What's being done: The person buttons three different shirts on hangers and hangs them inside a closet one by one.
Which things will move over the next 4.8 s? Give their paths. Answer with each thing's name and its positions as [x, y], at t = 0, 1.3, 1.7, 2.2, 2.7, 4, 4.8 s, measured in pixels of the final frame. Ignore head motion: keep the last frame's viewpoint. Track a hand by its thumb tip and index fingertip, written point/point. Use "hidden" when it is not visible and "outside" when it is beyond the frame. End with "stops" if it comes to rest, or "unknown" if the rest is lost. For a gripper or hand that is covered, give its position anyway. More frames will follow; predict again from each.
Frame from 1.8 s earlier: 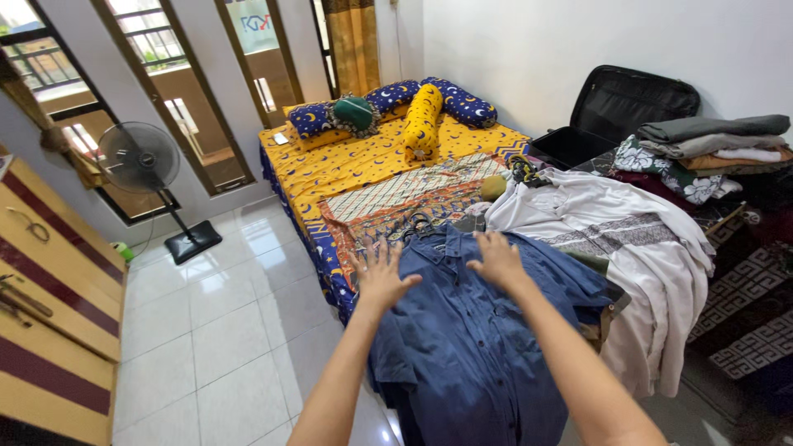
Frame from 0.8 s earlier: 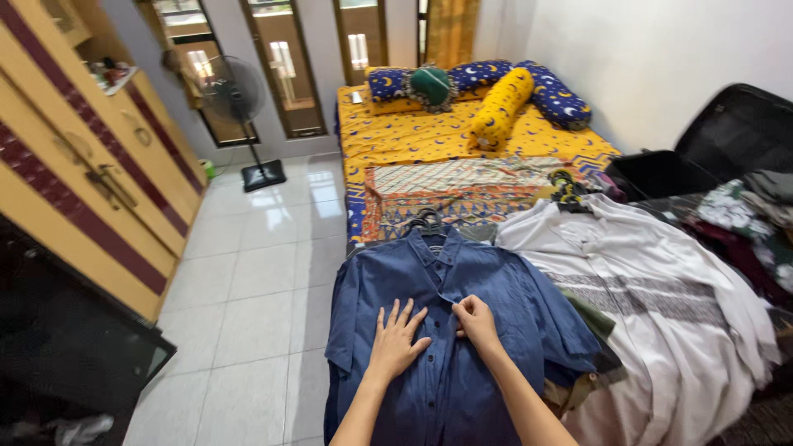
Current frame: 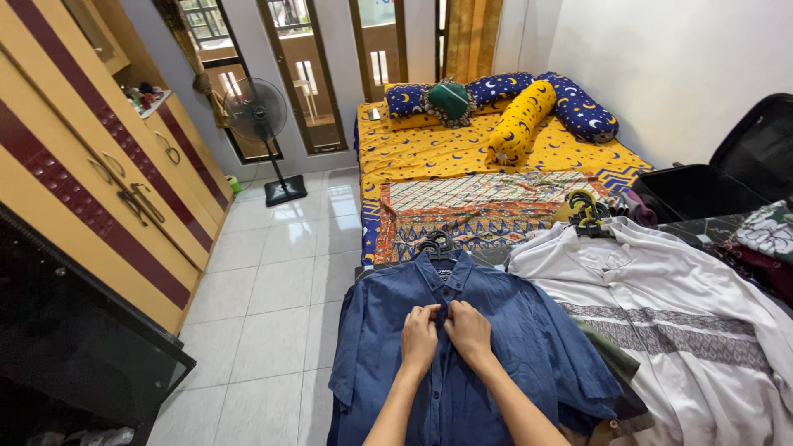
blue button-up shirt on black hanger: [444, 357] [450, 354] [442, 356] [403, 373] [233, 430] outside outside
left hand: [431, 320]/[436, 306] [429, 341]/[419, 310] [413, 338]/[404, 310] [291, 281]/[280, 283] outside outside outside
right hand: [444, 325]/[455, 319] [497, 280]/[502, 265] [490, 269]/[499, 262] [446, 253]/[448, 237] [221, 268]/[241, 255] [280, 324]/[278, 314] outside

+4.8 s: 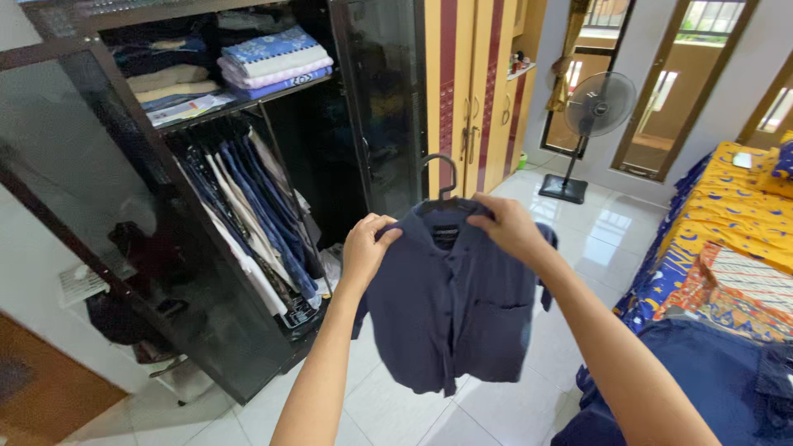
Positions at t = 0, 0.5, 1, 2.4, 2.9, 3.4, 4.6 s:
blue button-up shirt on black hanger: [449, 297] [506, 288] [492, 295] [425, 237] [383, 213] [366, 203] [326, 185]
left hand: [398, 234]/[395, 226] [362, 302]/[365, 294] [332, 271]/[325, 263] [289, 217]/[271, 194] [357, 207]/[354, 209] [311, 190]/[310, 187] [289, 169]/[286, 172]
right hand: [471, 221]/[477, 199] [550, 194]/[559, 173] [524, 217]/[527, 199] [425, 181]/[421, 172] [364, 146]/[367, 136] [357, 157]/[355, 145] [306, 158]/[295, 144]

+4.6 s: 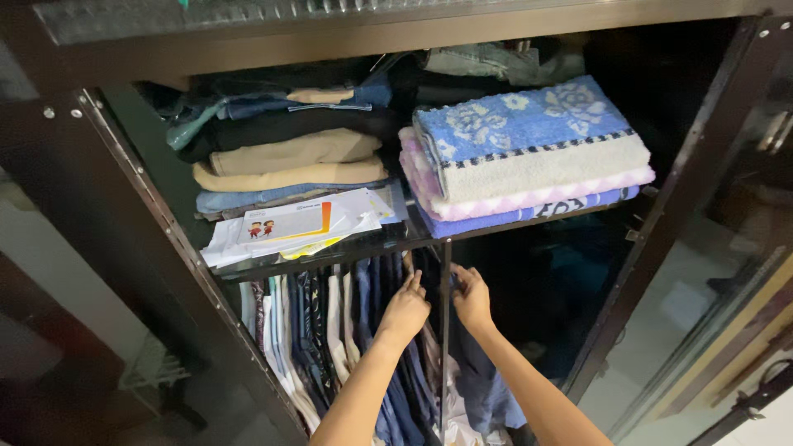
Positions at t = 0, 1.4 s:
blue button-up shirt on black hanger: [481, 372] [463, 360]
right hand: [460, 295]/[448, 265] [461, 312]/[463, 281]

